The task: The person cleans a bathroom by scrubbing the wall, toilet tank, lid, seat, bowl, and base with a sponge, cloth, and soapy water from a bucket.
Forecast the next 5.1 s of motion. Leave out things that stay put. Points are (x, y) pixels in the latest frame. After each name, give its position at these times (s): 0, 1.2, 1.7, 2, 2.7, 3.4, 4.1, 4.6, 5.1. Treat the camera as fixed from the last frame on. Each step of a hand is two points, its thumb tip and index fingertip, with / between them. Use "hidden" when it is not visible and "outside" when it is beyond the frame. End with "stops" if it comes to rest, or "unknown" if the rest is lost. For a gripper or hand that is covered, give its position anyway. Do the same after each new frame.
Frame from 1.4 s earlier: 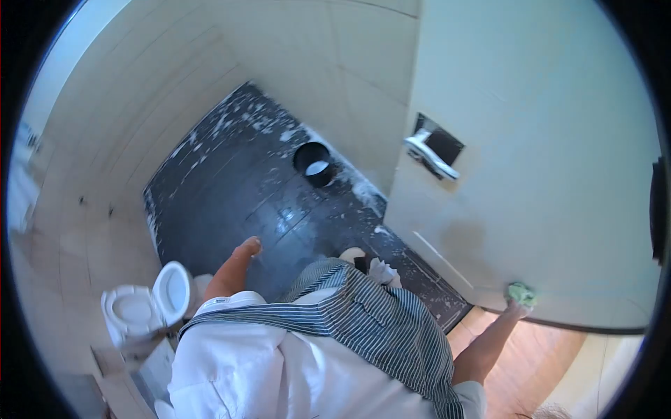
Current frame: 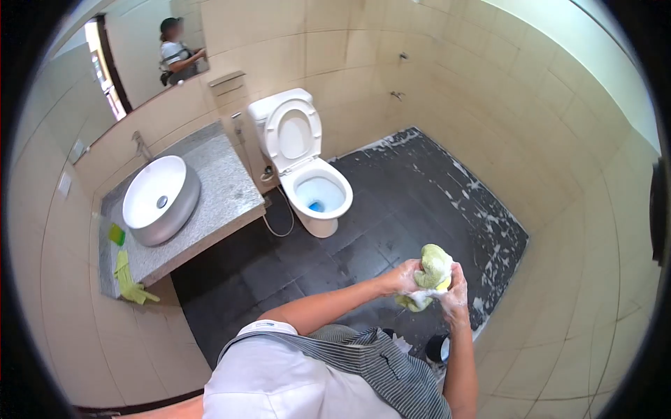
light green cloth: (430, 272) (414, 271) (334, 276) (289, 304) (369, 319) (323, 347) (302, 338) (298, 312) (304, 248)
yellow and green sponge: (443, 283) (437, 272) (457, 349) (437, 405) (455, 353) (447, 340) (399, 255) (348, 188) (400, 195)
black plastic bucket: (438, 350) (438, 350) (438, 350) (438, 350) (438, 350) (454, 344) (411, 252) (358, 184) (401, 190)
left hand: (431, 289)/(440, 269) (411, 289)/(422, 267) (337, 270)/(332, 263) (298, 296)/(293, 293) (359, 320)/(355, 314) (317, 352)/(308, 346) (295, 340)/(288, 339) (293, 316)/(285, 317) (297, 252)/(294, 253)
right hand: (427, 283)/(440, 262) (440, 275)/(442, 258) (463, 350)/(465, 349) (439, 405)/(441, 405) (459, 365)/(457, 366) (444, 356)/(443, 355) (437, 259)/(434, 262) (384, 195)/(383, 194) (415, 200)/(414, 201)

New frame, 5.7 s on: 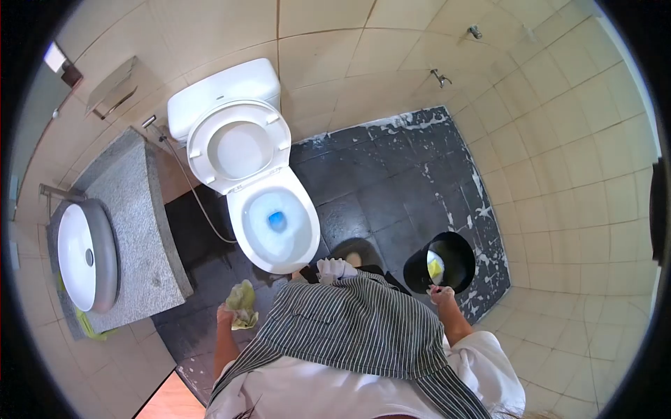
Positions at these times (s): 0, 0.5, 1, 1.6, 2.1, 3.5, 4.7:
light green cloth: (241, 304) (264, 264) (323, 171) (306, 167) stops
yellow and green sponge: (434, 269) (422, 218) (376, 161) (329, 166) (330, 172) (286, 93) (324, 101)
black plastic bucket: (441, 264) (428, 213) (381, 161) (338, 168) stops
left hand: (235, 306)/(231, 299) (255, 269)/(250, 261) (323, 173)/(316, 173) (310, 175)/(309, 170) (309, 179)/(309, 172) (308, 172)/(307, 169) (309, 173)/(308, 169)
right hand: (436, 285)/(430, 282) (435, 230)/(431, 231) (403, 166)/(402, 164) (353, 157)/(352, 155) (328, 182)/(323, 177) (294, 101)/(294, 93) (328, 109)/(322, 100)

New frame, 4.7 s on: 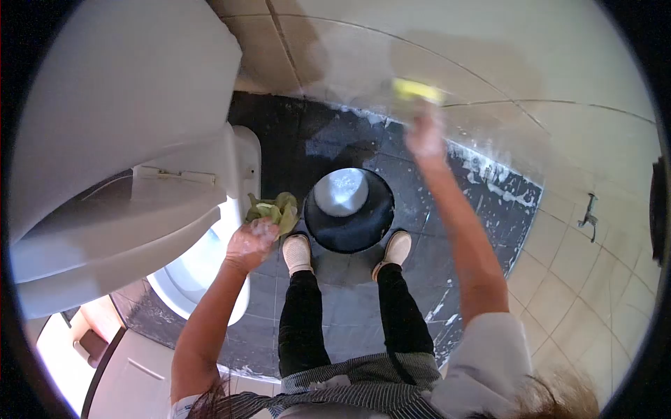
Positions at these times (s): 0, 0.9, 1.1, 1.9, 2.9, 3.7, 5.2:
light green cloth: (274, 213) (271, 213) (271, 214) (274, 208) (271, 202) (268, 206) (288, 68)
yellow and green sponge: (417, 92) (312, 83) (422, 116) (395, 111) (324, 98) (254, 97) (355, 79)
left hand: (269, 236)/(272, 227) (266, 236)/(269, 225) (267, 233)/(270, 224) (264, 231)/(266, 225) (262, 235)/(265, 226) (262, 234)/(264, 231) (317, 69)/(302, 57)
right hand: (411, 120)/(414, 90) (335, 107)/(327, 90) (424, 129)/(418, 113) (402, 123)/(392, 110) (336, 114)/(331, 102) (267, 103)/(262, 99) (364, 101)/(357, 86)

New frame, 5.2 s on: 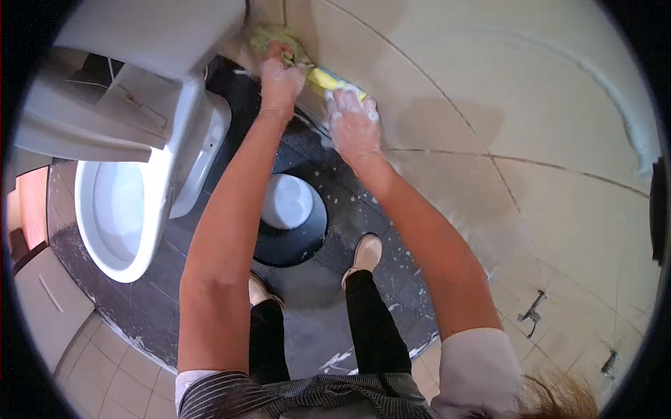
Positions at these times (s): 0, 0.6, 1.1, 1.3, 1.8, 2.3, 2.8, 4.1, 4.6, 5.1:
light green cloth: (279, 46) hidden (467, 200) (552, 260) (607, 317) (584, 259) hidden hidden (90, 229) (190, 93)
yellow and green sponge: (335, 84) hidden (506, 236) (567, 287) (591, 288) (621, 287) hidden hidden hidden hidden

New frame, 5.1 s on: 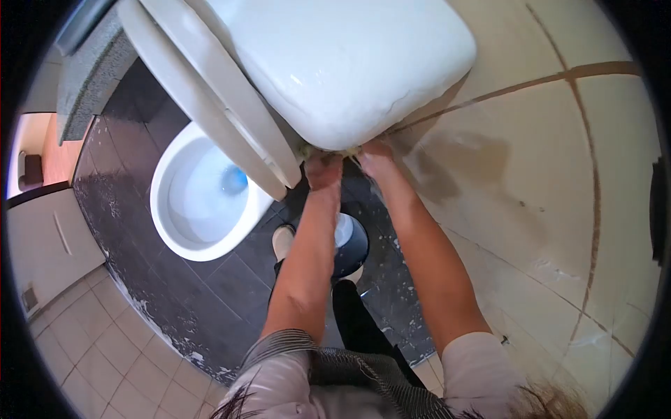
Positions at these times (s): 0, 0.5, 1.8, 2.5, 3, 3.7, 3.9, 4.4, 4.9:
light green cloth: (320, 153) (381, 191) (136, 292) (163, 282) (150, 285) (129, 301) (104, 292) (108, 298) (116, 261)
yellow and green sponge: (373, 168) (325, 181) (105, 245) (145, 151) (266, 136) (322, 192) (342, 224) (245, 82) (252, 91)
white toilet lid and seat: (215, 94) (215, 94) (161, 193) (195, 193) (189, 194) (161, 202) (146, 180) (146, 188) (148, 196)
left hand: (322, 144)/(322, 134) (311, 215)/(324, 196) (116, 272)/(135, 262) (139, 263)/(153, 258) (135, 265)/(151, 260) (119, 283)/(127, 266) (97, 269)/(103, 253) (96, 272)/(99, 254) (104, 277)/(109, 260)
right hand: (357, 145)/(358, 138) (330, 190)/(333, 158) (113, 248)/(110, 233) (151, 175)/(141, 170) (268, 140)/(263, 134) (325, 186)/(319, 174) (350, 228)/(338, 209) (244, 101)/(236, 81) (251, 108)/(241, 87)

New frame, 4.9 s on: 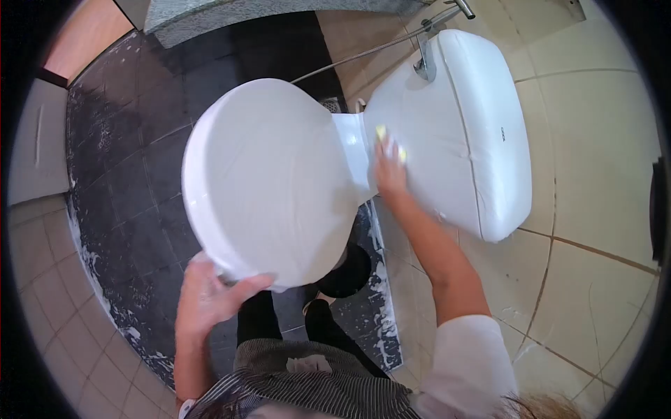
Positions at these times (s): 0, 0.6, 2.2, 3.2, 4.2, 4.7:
light green cloth: (363, 269) (434, 227) (188, 323) (173, 188) (192, 161) (191, 161)
yellow and green sponge: (390, 145) (425, 298) (255, 144) (232, 167) (222, 183) (273, 146)
white toilet lid and seat: (270, 182) (394, 125) (427, 160) stops
left hand: (274, 276)/(256, 250) (503, 218)/(483, 195) (180, 328)/(177, 325) (182, 191)/(179, 192) (196, 168)/(187, 168) (196, 166)/(188, 168)
right hand: (381, 155)/(382, 135) (427, 299)/(428, 288) (240, 151)/(253, 143) (225, 180)/(231, 167) (229, 179)/(231, 169) (278, 158)/(269, 151)

